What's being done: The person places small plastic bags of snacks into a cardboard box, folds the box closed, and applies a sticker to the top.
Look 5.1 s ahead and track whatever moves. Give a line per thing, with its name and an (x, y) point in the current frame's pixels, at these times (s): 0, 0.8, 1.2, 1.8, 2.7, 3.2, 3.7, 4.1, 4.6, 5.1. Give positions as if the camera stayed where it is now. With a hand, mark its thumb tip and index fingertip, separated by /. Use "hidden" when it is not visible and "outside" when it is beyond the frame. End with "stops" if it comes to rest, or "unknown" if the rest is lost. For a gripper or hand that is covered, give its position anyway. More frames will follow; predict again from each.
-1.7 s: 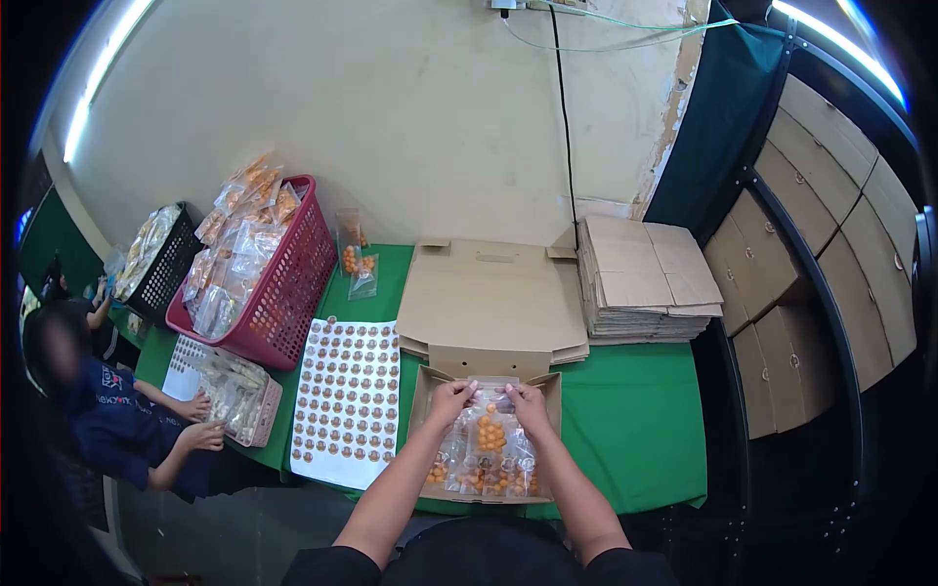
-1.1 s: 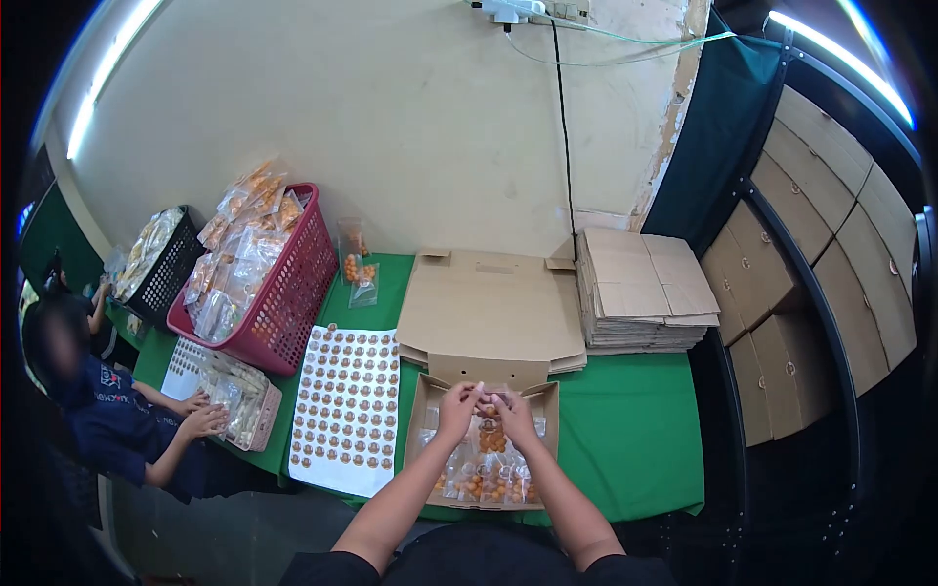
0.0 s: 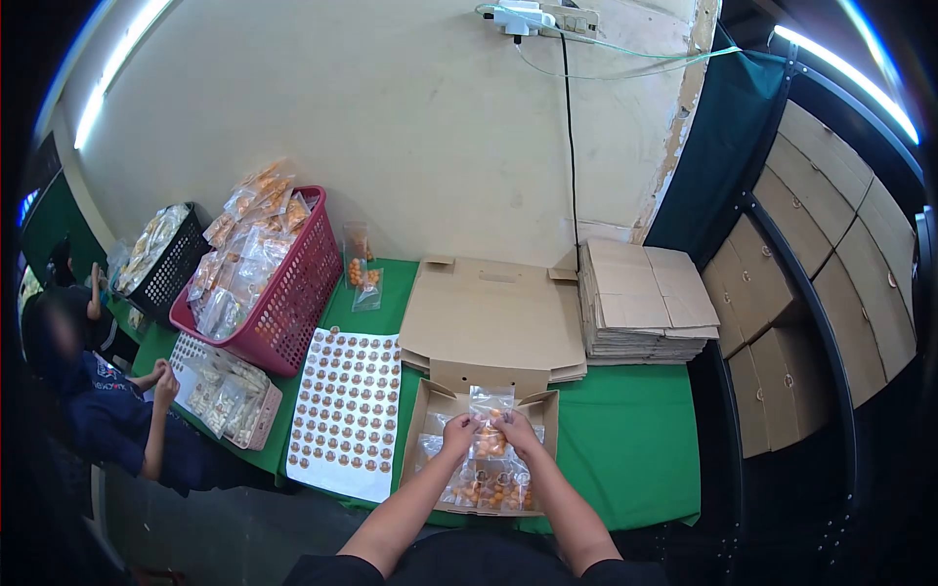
clear bag of orange snacks: (491, 423) (509, 405) (506, 414) (512, 403) (498, 392) (497, 415) (515, 456) (518, 464) (518, 476) (520, 474)
left hand: (479, 418)/(481, 420) (462, 403)/(461, 400) (481, 412)/(481, 407) (482, 408)/(481, 404) (479, 392)/(476, 389) (477, 401)/(477, 397) (484, 415)/(485, 409) (496, 436)/(499, 429) (472, 477)/(474, 474) (475, 472)/(475, 472)
right hand: (490, 422)/(492, 417) (510, 410)/(508, 396) (505, 418)/(501, 404) (514, 413)/(515, 400) (505, 400)/(508, 385) (498, 412)/(503, 402) (515, 447)/(520, 443) (513, 458)/(515, 450) (517, 472)/(515, 461) (522, 469)/(519, 464)

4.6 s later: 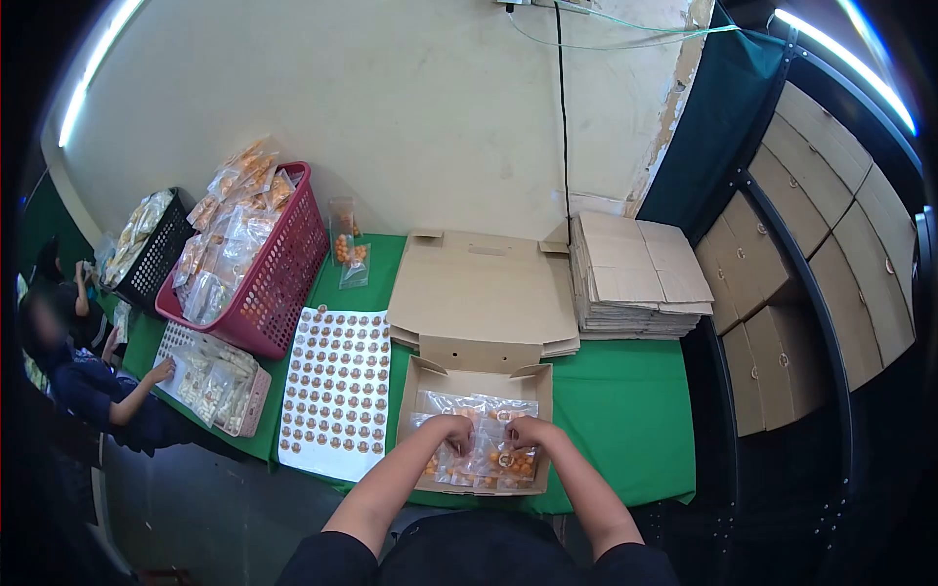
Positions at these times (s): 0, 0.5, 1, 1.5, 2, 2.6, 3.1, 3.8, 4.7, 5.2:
clear bag of orange snacks: (513, 454) (514, 452) (512, 436) (512, 435) (498, 456) (515, 462) (515, 460) (516, 449) (524, 460) (515, 464)
clear bag of orange snacks: hidden hidden hidden hidden hidden hidden hidden (484, 462) (484, 462) (480, 442)
left hand: (466, 456)/(468, 453) (469, 451)/(469, 450) (475, 429)/(466, 426) (474, 432)/(464, 429) (512, 419)/(508, 416) (510, 427)/(512, 418) (507, 423)/(510, 415) (494, 408)/(494, 401) (427, 376)/(430, 371) (475, 395)/(476, 390)
right hand: (512, 450)/(510, 439) (517, 447)/(514, 442) (521, 416)/(517, 413) (518, 420)/(517, 417) (515, 438)/(515, 425) (527, 422)/(527, 421) (523, 420)/(523, 417) (518, 413)/(518, 404) (522, 422)/(523, 418) (497, 418)/(499, 414)

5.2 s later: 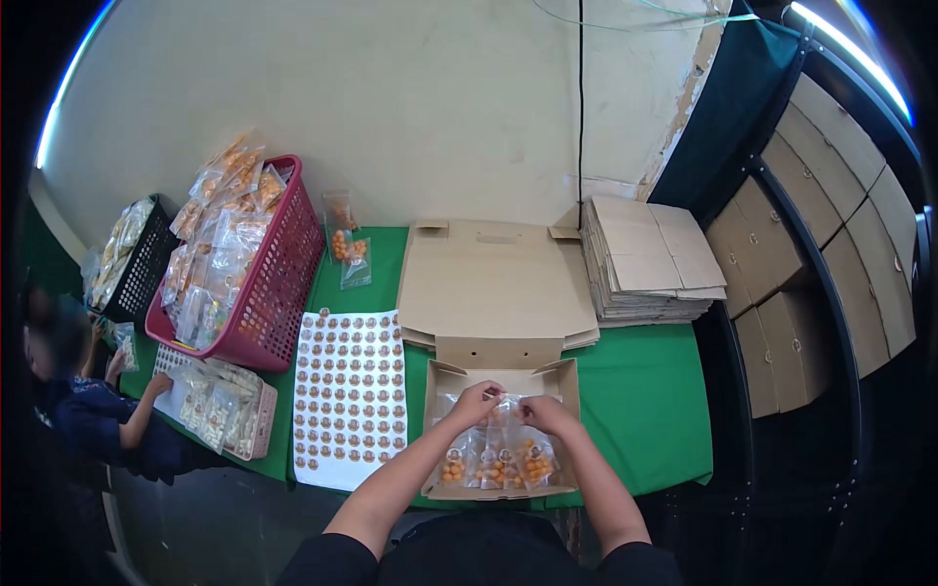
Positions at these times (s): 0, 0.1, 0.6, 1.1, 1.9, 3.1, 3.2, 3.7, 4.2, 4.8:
clear bag of orange snacks: (509, 444) (514, 449) (501, 454) (490, 455) (500, 454) stops
clear bag of orange snacks: hidden hidden hidden hidden hidden hidden hidden (197, 262) (198, 249) (183, 243)
left hand: (502, 398)/(502, 392) (501, 399)/(499, 395) (492, 403)/(491, 399) (499, 416)/(496, 414) (494, 421)/(491, 416) (394, 317)/(394, 305) (358, 294)/(360, 287) (202, 225)/(204, 224) (207, 236)/(206, 233) (178, 221)/(184, 221)
right hand: (525, 419)/(527, 415) (513, 419)/(512, 415) (513, 418)/(512, 414) (515, 416)/(514, 412) (512, 416)/(511, 412) (441, 307)/(443, 302) (410, 297)/(413, 292) (223, 245)/(227, 239) (205, 249)/(210, 243) (193, 236)/(203, 224)

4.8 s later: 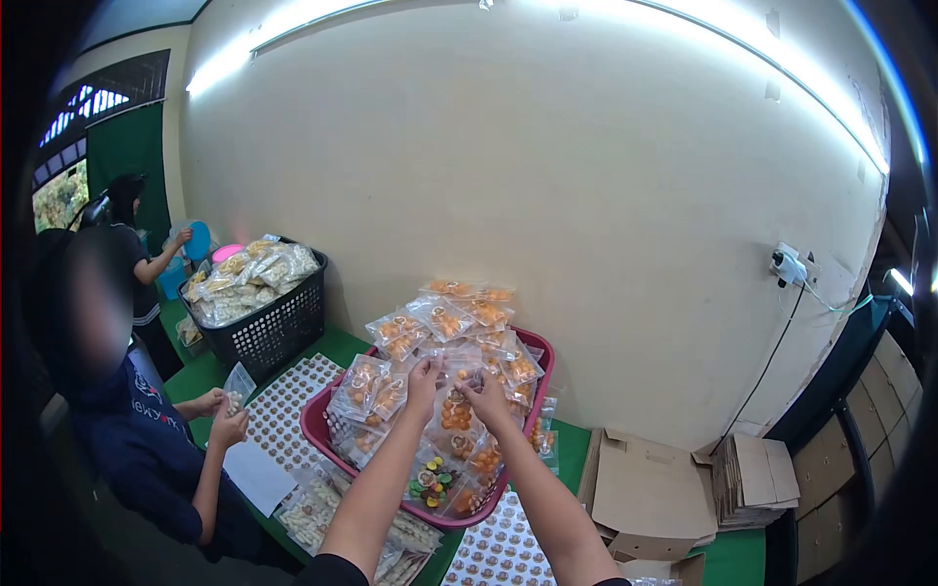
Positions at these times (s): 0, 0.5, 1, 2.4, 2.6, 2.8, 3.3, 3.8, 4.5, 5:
clear bag of orange snacks: (456, 396) (566, 419) (664, 536) (692, 575) (689, 580) (683, 582) (678, 576) (686, 569) (687, 568) outside
left hand: (441, 359)/(445, 361) (569, 386)/(561, 388) (669, 511)/(664, 512) (689, 556)/(685, 554) (688, 559)/(682, 557) (681, 558)/(677, 560) (670, 556)/(664, 560) (685, 556)/(673, 550) (684, 559)/(677, 559) (634, 585)/outside
right hand: (457, 387)/(467, 378) (570, 409)/(574, 397) (669, 531)/(671, 527) (698, 556)/(697, 553) (697, 559)/(694, 558) (695, 560)/(690, 560) (699, 557)/(699, 553) (688, 562)/(687, 554) (683, 567)/(689, 554) (675, 574)/(674, 565)

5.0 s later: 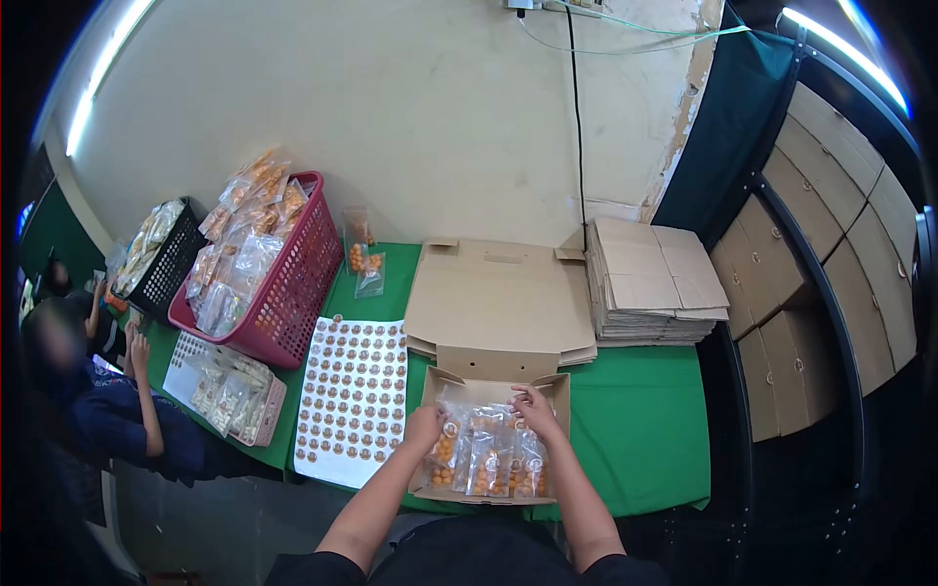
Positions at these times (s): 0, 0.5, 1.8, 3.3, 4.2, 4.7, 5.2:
clear bag of orange snacks: (443, 441) (452, 450) (472, 461) (471, 464) (441, 465) hidden hidden
left hand: (449, 414)/(442, 415) (458, 425)/(448, 424) (475, 445)/(469, 444) (474, 465)/(465, 467) (385, 315)/(385, 308) (243, 236)/(247, 233) (217, 211)/(219, 210)
right hand: (512, 402)/(513, 390) (519, 403)/(519, 392) (502, 427)/(503, 423) (504, 414)/(506, 406) (447, 323)/(449, 319) (302, 259)/(304, 256) (233, 215)/(237, 213)

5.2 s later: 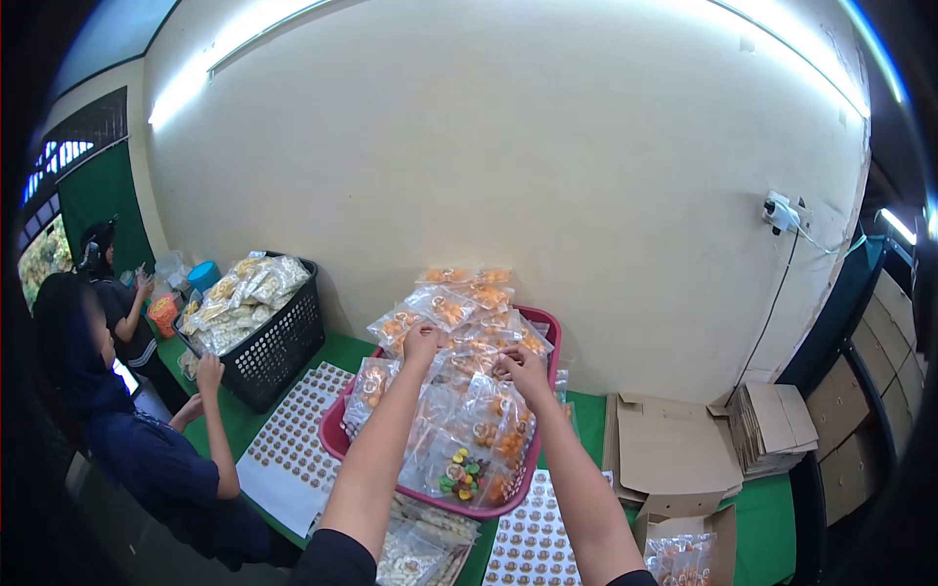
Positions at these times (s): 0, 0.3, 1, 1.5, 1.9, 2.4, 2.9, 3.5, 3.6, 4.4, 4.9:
clear bag of orange snacks: (466, 362) (455, 347) (460, 329) (566, 371) (678, 441) (708, 529) (703, 544) (711, 522) (723, 515) (708, 527) (723, 509)
left hand: (439, 330)/(437, 328) (431, 321)/(419, 318) (443, 328)/(448, 322) (564, 358)/(564, 356) (673, 425)/(674, 422) (708, 511)/(705, 513) (705, 520)/(701, 523) (699, 500)/(695, 507) (724, 490)/(723, 496) (705, 501)/(703, 501) (732, 497)/(729, 495)
right hand: (502, 355)/(501, 353) (468, 329)/(471, 329) (461, 325)/(478, 317) (568, 372)/(572, 366) (683, 445)/(680, 439) (720, 515)/(717, 517) (716, 521)/(711, 523) (727, 501)/(730, 497) (720, 503)/(722, 496) (723, 503)/(716, 506) (717, 512)/(724, 497)

